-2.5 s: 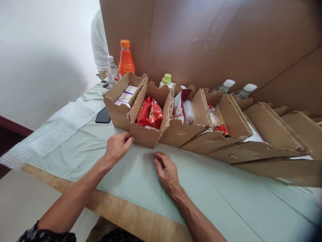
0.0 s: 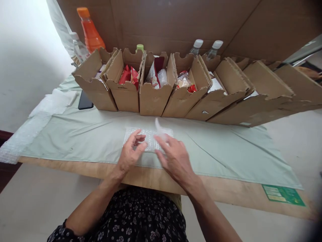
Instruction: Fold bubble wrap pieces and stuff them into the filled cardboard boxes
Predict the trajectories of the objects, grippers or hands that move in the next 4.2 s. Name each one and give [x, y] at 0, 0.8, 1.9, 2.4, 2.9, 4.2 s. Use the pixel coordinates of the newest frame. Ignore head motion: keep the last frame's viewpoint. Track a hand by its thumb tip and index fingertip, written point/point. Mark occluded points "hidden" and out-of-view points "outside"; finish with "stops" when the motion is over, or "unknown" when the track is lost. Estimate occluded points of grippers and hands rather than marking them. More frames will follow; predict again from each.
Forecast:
cardboard box with white and purple packs: [97, 81] [97, 81] [97, 81] [99, 81] [94, 108] [124, 109]
bubble wrap sheet: [149, 136] [144, 140] [147, 142] [139, 140] [139, 140] [198, 158]
left hand: [146, 143]/[142, 131] [131, 141]/[132, 130] [99, 108]/[83, 95] [98, 102]/[91, 89] [117, 152]/[111, 138] [167, 157]/[157, 133]
right hand: [158, 150]/[154, 139] [159, 143]/[155, 139] [167, 142]/[168, 136] [111, 108]/[113, 95] [129, 119]/[127, 114] [216, 164]/[223, 169]

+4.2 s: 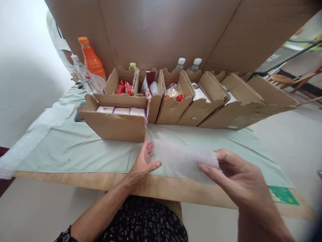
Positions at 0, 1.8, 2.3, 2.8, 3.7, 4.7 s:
cardboard box with white and purple packs: [118, 119] [118, 119] [120, 123] [164, 126] [82, 131] [96, 96]
bubble wrap sheet: [185, 159] [116, 110] [118, 115] [155, 116] [73, 127] [100, 86]
right hand: [199, 163]/[206, 167] [138, 106]/[134, 111] [137, 136]/[143, 122] [181, 147]/[180, 127] [98, 119]/[102, 108] [110, 138]/[109, 131]

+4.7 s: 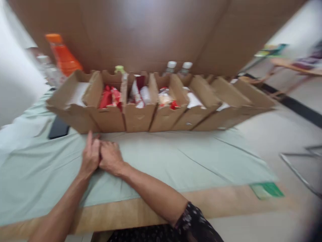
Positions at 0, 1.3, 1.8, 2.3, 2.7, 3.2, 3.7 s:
long bubble wrap strip: hidden hidden hidden hidden [285, 88] [175, 153] [150, 152]

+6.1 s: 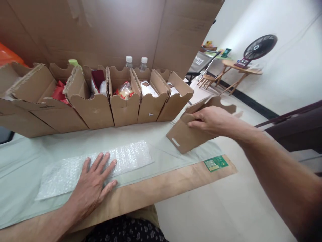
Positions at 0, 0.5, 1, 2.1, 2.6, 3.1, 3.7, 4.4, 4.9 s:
long bubble wrap strip: [96, 169] [90, 183] [95, 179] [106, 191] [115, 180] [115, 180] [116, 182] [95, 208] [83, 205]
cardboard box with red and pink packets: [201, 124] [144, 128] [148, 122] [151, 123] [149, 123] [133, 121] stops
left hand: [114, 178]/[116, 161] [117, 192]/[120, 172] [118, 195]/[119, 174] [113, 217]/[120, 191] [125, 162]/[117, 139] [106, 159]/[95, 139] [90, 200]/[98, 180] [45, 167]/[52, 150] outside/[88, 198]
right hand: [188, 123]/[196, 125] [112, 104]/[109, 108] [163, 137]/[158, 131] [155, 168]/[156, 170] [167, 138]/[170, 133] [158, 140]/[160, 131] [168, 171]/[166, 162] [133, 217]/[136, 190] [107, 223]/[104, 224]

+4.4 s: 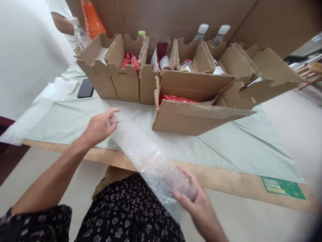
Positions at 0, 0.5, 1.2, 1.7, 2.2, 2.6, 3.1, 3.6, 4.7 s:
long bubble wrap strip: [148, 163] [142, 157] [134, 132] [135, 137] [136, 135] [137, 136] [135, 141] [135, 147] [221, 85]
left hand: [116, 122]/[120, 112] [135, 187]/[143, 155] [132, 150]/[126, 132] [129, 158]/[133, 151] [130, 157]/[131, 147] [130, 140]/[130, 135] [129, 140]/[129, 134] [134, 151]/[135, 138] [158, 124]/[170, 123]
right hand: [174, 186]/[176, 168] [156, 178]/[149, 178] [151, 159]/[142, 153] [146, 151]/[142, 150] [145, 155]/[139, 152] [143, 153]/[139, 146] [139, 152]/[137, 143] [142, 154]/[139, 150] [229, 86]/[226, 87]

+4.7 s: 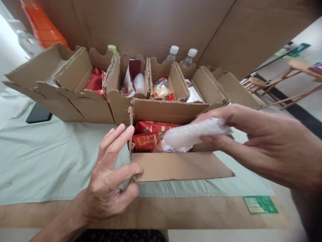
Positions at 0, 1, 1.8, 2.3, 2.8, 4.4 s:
long bubble wrap strip: [194, 134] [147, 143] [153, 170] [181, 193] [253, 205] [258, 189]
cardboard box with red and pink packets: [176, 141] [170, 134] [200, 176] [212, 187] [278, 207] [275, 182]
left hand: [125, 171]/[140, 173] [133, 169]/[104, 131] [151, 223]/[147, 184] outside/[164, 208] outside [217, 228]/[225, 183]

